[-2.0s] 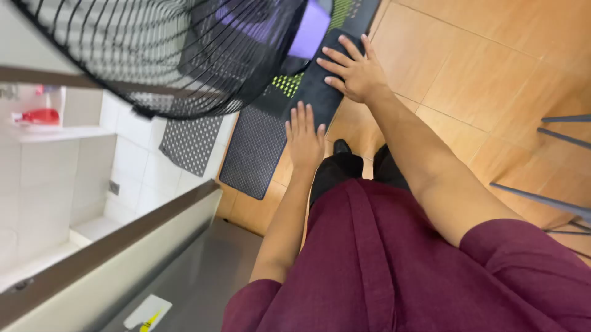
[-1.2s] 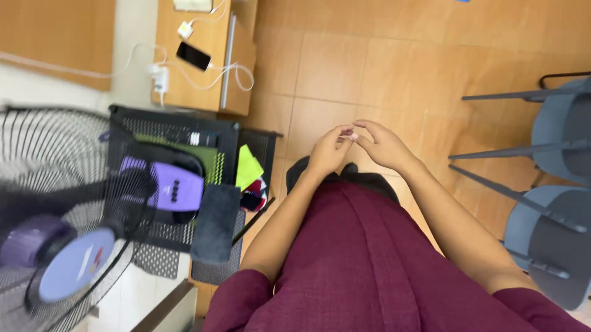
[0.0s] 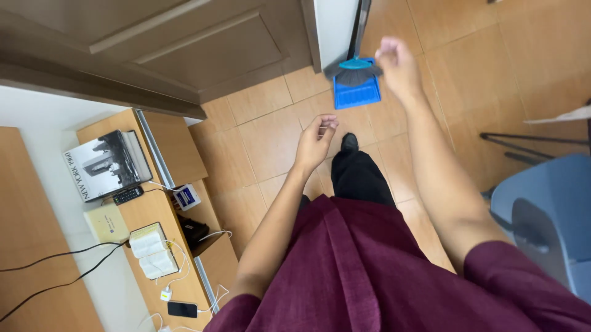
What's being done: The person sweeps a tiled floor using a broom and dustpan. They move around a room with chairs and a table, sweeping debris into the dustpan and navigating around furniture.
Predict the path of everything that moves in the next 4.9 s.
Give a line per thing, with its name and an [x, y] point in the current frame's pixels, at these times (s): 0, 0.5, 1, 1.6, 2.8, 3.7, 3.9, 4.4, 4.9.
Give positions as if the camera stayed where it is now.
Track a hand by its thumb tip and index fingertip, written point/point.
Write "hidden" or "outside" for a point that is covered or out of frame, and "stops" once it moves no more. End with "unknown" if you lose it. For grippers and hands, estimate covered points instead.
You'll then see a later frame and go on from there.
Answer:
grey and teal broom: [356, 46] outside [397, 72] [457, 93] [417, 97] [557, 39] [536, 57] [472, 115] [519, 125]
blue long-handled dustpan: [356, 89] [356, 89] [360, 86] [339, 96] [315, 128] [346, 129] [355, 127] [362, 126] [360, 132]
left hand: [333, 126]/[335, 119] [329, 65]/[330, 60] [365, 26]/[368, 16] [328, 68]/[322, 72] [281, 135]/[278, 143] [324, 131]/[322, 136] [338, 132]/[335, 136] [356, 133]/[348, 135] [349, 135]/[344, 136]
right hand: [379, 52]/[383, 42] outside [424, 124]/[410, 118] [493, 158]/[494, 156] [394, 162]/[402, 163] [522, 96]/[513, 108] [499, 103]/[497, 107] [475, 192]/[467, 196] [477, 151]/[473, 153]

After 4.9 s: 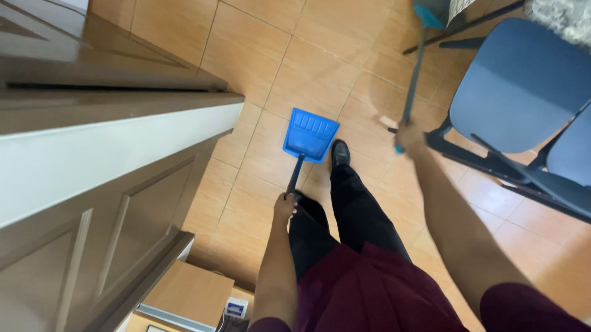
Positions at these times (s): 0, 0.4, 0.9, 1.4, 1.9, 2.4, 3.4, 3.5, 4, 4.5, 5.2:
grey and teal broom: [416, 69] [313, 186] [346, 120] [341, 122] [323, 146] [268, 215] [264, 261] [252, 265] [206, 268] [154, 295] [178, 290]
blue long-handled dustpan: [308, 139] [294, 156] [280, 165] [281, 159] [286, 176] [285, 235] [278, 259] [276, 258] [268, 265] [266, 269] [265, 254]
left hand: [292, 192]/[291, 191] [281, 205]/[280, 204] [275, 216]/[277, 215] [283, 207]/[283, 211] [296, 219]/[295, 221] [304, 274]/[307, 269] [312, 270]/[316, 265] [311, 269]/[315, 264] [299, 264]/[304, 258] [295, 260]/[302, 253] [304, 241]/[309, 237]
right hand: [401, 122]/[400, 124] [356, 237]/[357, 229] [359, 197]/[369, 194] [398, 183]/[403, 188] [373, 205]/[377, 201] [327, 233]/[319, 217] [309, 250]/[303, 241] [281, 244]/[279, 237] [228, 245]/[228, 235] [140, 270]/[143, 259] [129, 247]/[125, 241]

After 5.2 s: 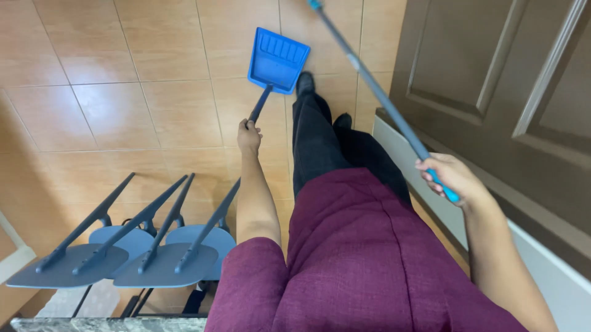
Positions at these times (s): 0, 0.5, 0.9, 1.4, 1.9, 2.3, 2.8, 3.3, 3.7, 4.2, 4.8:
grey and teal broom: [362, 70] [325, 143] [334, 134] [254, 155] [303, 99] [224, 121] [230, 44] [280, 34] outside outside outside
blue long-handled dustpan: [276, 65] [257, 121] [236, 120] [211, 112] [208, 112] [208, 111] [213, 98] [233, 46] [229, 19] [228, 18] outside
left hand: [248, 123]/[246, 120] [231, 166]/[230, 164] [206, 166]/[207, 163] [200, 160]/[200, 158] [199, 160]/[200, 158] [205, 161]/[204, 159] [210, 148]/[211, 148] [240, 104]/[238, 107] [247, 82]/[247, 88] [248, 70]/[253, 76] [254, 47]/[260, 55]
right hand: [420, 165]/[424, 170] [339, 208]/[343, 205] [374, 233]/[376, 221] [260, 209]/[262, 193] [343, 165]/[339, 153] [235, 184]/[237, 167] [291, 114]/[286, 104] [336, 80]/[334, 82] outside outside outside

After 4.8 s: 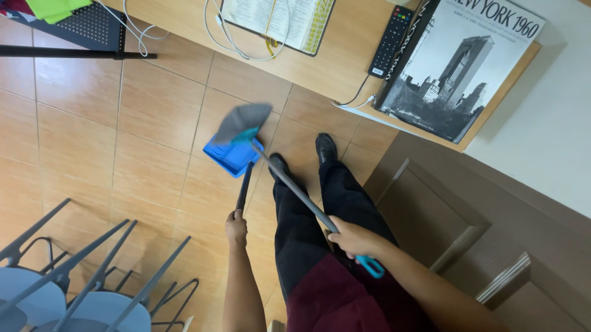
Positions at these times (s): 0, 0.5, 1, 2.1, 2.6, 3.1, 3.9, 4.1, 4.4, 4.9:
grey and teal broom: [292, 184] [281, 147] [272, 157] [231, 163] [171, 96] [226, 146] [327, 214] [311, 230] [261, 276] [224, 321]
blue long-handled dustpan: [236, 155] [238, 152] [242, 150] [234, 149] [237, 149] [232, 149] [248, 168] [249, 183] [263, 213] [288, 232]
left hand: [238, 209]/[241, 210] [239, 211]/[243, 210] [241, 216]/[244, 214] [220, 224]/[217, 219] [222, 222]/[218, 218] [218, 224]/[214, 218] [235, 269]/[232, 263] [246, 283]/[243, 278] [272, 303]/[270, 300] [301, 317]/[300, 313]
right hand: [330, 236]/[326, 221] [313, 212]/[318, 188] [321, 211]/[318, 189] [280, 221]/[283, 205] [197, 116]/[194, 103] [274, 206]/[277, 190] [372, 258]/[372, 247] [373, 279]/[373, 265] [327, 311]/[325, 287] [238, 305]/[246, 293]

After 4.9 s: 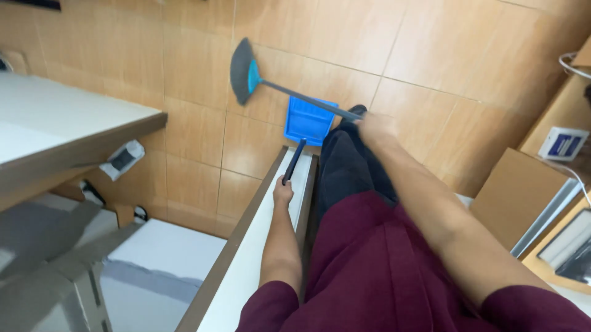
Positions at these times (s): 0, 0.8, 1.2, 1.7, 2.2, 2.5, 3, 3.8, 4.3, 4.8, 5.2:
grey and teal broom: [307, 99] [280, 63] [360, 91] [403, 104] outside [283, 21] [270, 38] [529, 114] [484, 166] [526, 19] [511, 193]
blue long-handled dustpan: [308, 124] [301, 122] [298, 117] stops
left hand: [288, 179]/[283, 174] [277, 182]/[261, 184] [324, 149]/[318, 143] [396, 142]/[391, 132] [301, 105]/[298, 99] [301, 95]/[301, 89] [310, 100]/[310, 97] [424, 134]/[424, 129] [411, 114]/[413, 110] [403, 82]/[410, 82] [419, 98]/[427, 100]
right hand: [355, 122]/[367, 127] [348, 104]/[361, 102] [420, 136]/[427, 139] [485, 164]/[499, 167] [290, 33]/[295, 30] [343, 52]/[352, 51] [327, 71]/[332, 67] [534, 216]/[534, 217] [446, 196]/[447, 200] [469, 87]/[481, 96] [450, 241]/[454, 251]

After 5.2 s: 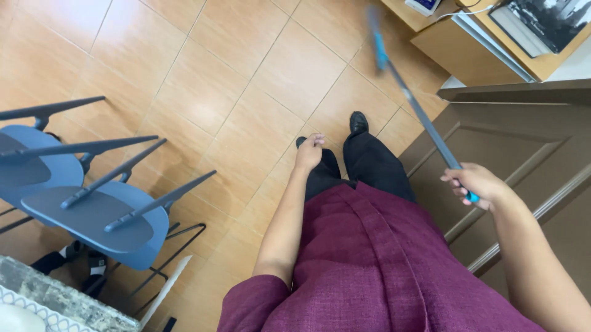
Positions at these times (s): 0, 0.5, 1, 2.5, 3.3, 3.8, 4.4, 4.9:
grey and teal broom: [419, 113] [367, 70] [288, 57] [190, 34] [269, 174] [193, 84] [131, 130] outside
left hand: [317, 144]/[321, 136] [316, 155]/[319, 147] [319, 150]/[318, 141] [268, 118]/[268, 110] [283, 139]/[275, 143] [247, 150]/[239, 153] [199, 103]/[197, 107] [157, 59]/[158, 63]
right hand: [442, 177]/[453, 179] [349, 115]/[349, 115] [311, 98]/[313, 98] [244, 58]/[239, 58] [271, 117]/[266, 136] [184, 23]/[185, 32] [145, 82]/[148, 85] outside

